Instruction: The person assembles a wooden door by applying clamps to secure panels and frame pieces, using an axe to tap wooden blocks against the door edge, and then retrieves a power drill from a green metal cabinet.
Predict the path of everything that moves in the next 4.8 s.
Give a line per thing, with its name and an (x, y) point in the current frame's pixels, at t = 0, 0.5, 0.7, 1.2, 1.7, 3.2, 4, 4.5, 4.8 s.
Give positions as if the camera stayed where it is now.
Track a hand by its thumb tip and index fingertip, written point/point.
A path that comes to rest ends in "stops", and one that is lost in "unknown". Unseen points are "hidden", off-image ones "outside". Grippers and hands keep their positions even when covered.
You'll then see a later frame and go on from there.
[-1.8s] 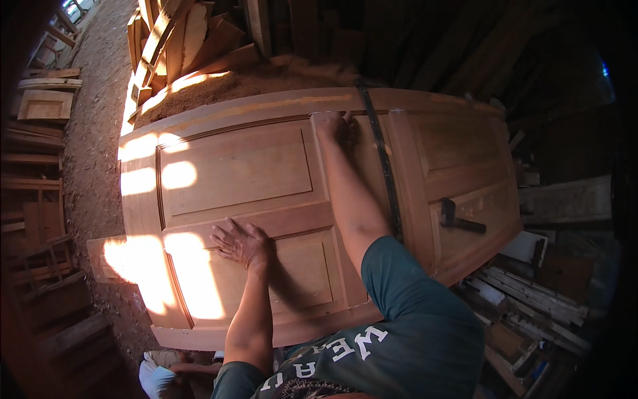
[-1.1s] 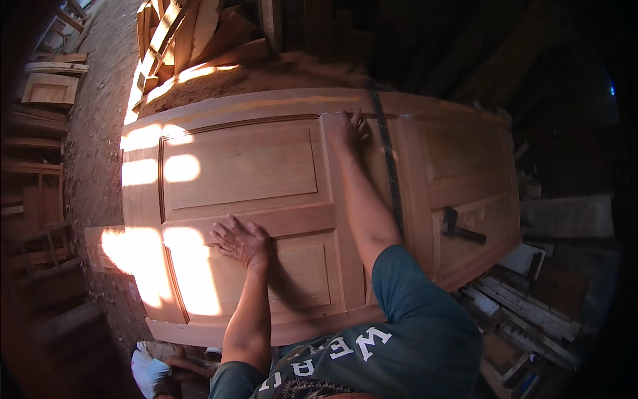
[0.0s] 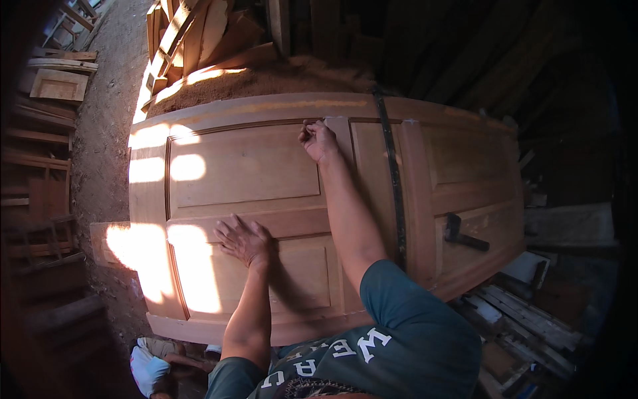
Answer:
long metal bar clamp with wooden pad: hidden hidden hidden hidden hidden (252, 383) outside outside (256, 394)
right hand: (308, 125)/(307, 119) (353, 110)/(354, 101) (357, 130)/(353, 123) (338, 121)/(342, 115) (391, 243)/(384, 232) (421, 276)/(430, 261) (413, 227)/(411, 213) (284, 289)/(278, 281) (328, 282)/(325, 273)

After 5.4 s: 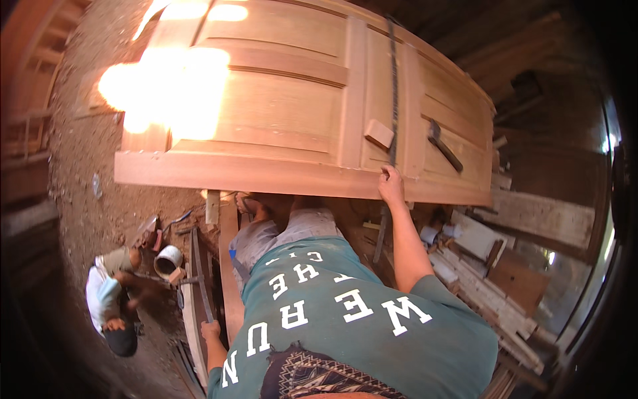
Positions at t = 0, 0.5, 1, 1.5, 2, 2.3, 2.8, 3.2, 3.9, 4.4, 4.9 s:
small axe with wooden handle: (442, 146) (442, 146) (441, 148) (439, 141) (157, 95) (87, 111) (91, 114) (95, 118) (109, 112) (165, 76) (372, 147)
long metal bar clamp with wooden pad: (204, 296) (202, 277) (197, 297) stops
left hand: (214, 323)/(205, 323) (209, 280)/(204, 277) (213, 250)/(205, 248) (151, 215)/(149, 220) (148, 168)/(153, 160) (151, 172)/(153, 159) (157, 174)/(158, 160) (156, 173)/(157, 159) (160, 174)/(161, 162) (146, 194)/(155, 185) (223, 265)/(221, 264)
right hand: (384, 175)/(384, 168) (419, 182)/(428, 171) (438, 154)/(447, 150) (435, 148)/(439, 141) (191, 98)/(190, 86) (104, 98)/(104, 100) (108, 102)/(108, 109) (115, 111)/(117, 110) (131, 115)/(133, 114) (214, 77)/(205, 72) (377, 151)/(374, 143)

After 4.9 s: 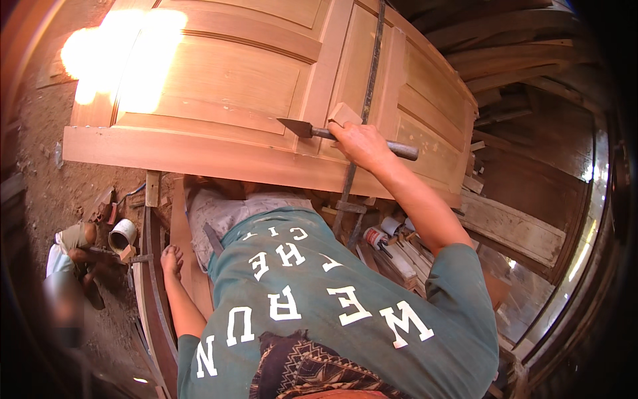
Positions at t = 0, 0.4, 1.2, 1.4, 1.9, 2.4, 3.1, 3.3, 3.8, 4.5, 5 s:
small axe with wooden handle: (334, 135) (332, 138) (398, 159) stops
long metal bar clamp with wooden pad: (154, 284) (154, 284) (154, 284) (154, 284) (154, 284) (167, 285) (133, 239) (137, 224) (152, 197) (146, 199) (99, 157)
left hand: (172, 246)/(171, 244) (179, 254)/(174, 251) (193, 298)/(182, 295) (199, 305)/(189, 305) (175, 326)/(168, 327) (172, 299)/(173, 296) (139, 237)/(135, 223) (139, 225)/(147, 208) (156, 199)/(170, 185) (108, 198)/(112, 192) (35, 155)/(42, 153)
right hand: (340, 139)/(338, 129) (333, 139)/(329, 133) (390, 154)/(395, 152) (393, 147)/(402, 143) (345, 105)/(344, 97) (171, 199)/(157, 195) (109, 297)/(118, 291) (103, 286)/(116, 282) (100, 286)/(123, 276) (276, 274)/(283, 271) (267, 217)/(257, 196)

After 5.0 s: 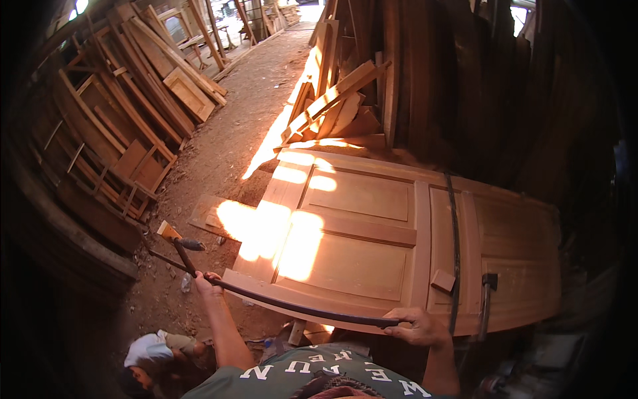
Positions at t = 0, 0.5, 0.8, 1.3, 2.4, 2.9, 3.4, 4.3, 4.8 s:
long metal bar clamp with wooden pad: (261, 298) (262, 270) (325, 257) (389, 261) (394, 258) (382, 258) (393, 188) (192, 165) (215, 189)
left hand: (194, 271)/(204, 274) (242, 233)/(247, 242) (325, 230)/(324, 238) (392, 238)/(389, 246) (396, 224)/(400, 232) (388, 225)/(390, 232) (408, 96)/(416, 95) (143, 112)/(153, 111) (171, 133)/(177, 131)
right hand: (387, 332)/(382, 324) (324, 360)/(331, 358) (342, 363)/(343, 370) (378, 359)/(373, 367) (381, 352)/(376, 360) (374, 352)/(370, 360) (379, 284)/(381, 282) (226, 221)/(231, 220) (272, 238)/(273, 236)

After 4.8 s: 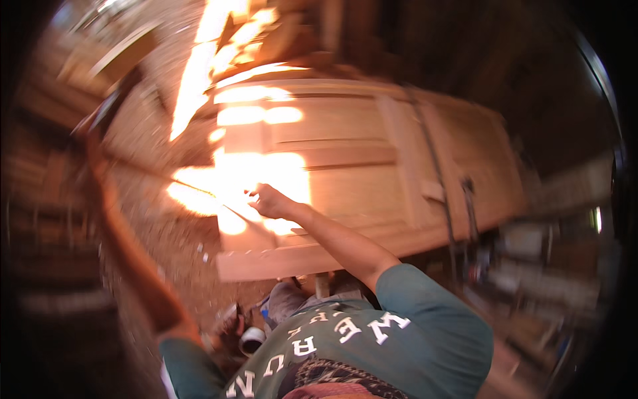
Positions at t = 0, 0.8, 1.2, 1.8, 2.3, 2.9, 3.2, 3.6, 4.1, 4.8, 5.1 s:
small axe with wooden handle: (470, 202) (464, 189) (446, 165) (212, 162) (182, 184) (196, 195) (190, 181) (374, 183) (471, 200) (466, 208) (466, 208)
long metal bar clamp with wooden pad: (159, 176) (126, 150) (140, 103) (86, 163) (64, 193) (66, 200) (72, 207) (102, 194) (187, 161) (291, 134) (377, 180)
right hand: (250, 201)/(248, 197) (459, 202)/(466, 202) (439, 191)/(434, 184) (244, 172)/(248, 148) (214, 195)/(222, 174) (223, 210)/(227, 186) (223, 216)/(227, 195) (375, 210)/(378, 203) (461, 212)/(468, 210) (413, 262)/(405, 251) (392, 311)/(389, 315)

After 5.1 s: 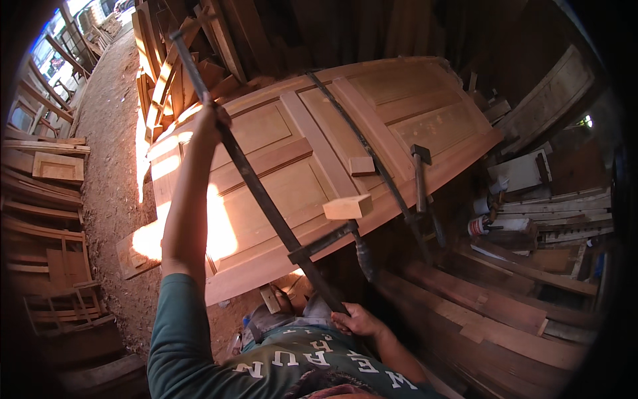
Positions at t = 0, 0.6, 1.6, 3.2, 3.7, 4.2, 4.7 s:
long metal bar clamp with wooden pad: (254, 185) (307, 179) (312, 198) (306, 192) (306, 197) (310, 203) (309, 204)
left hand: (207, 91)/(215, 105) (281, 126)/(284, 137) (330, 210)/(334, 215) (350, 265)/(349, 266) stops
right hand: (334, 314)/(335, 318) (365, 291)/(363, 290) (355, 279)/(354, 287) (347, 279)/(344, 283) (347, 281)/(345, 284) (363, 280)/(368, 275) (361, 254)/(375, 236)

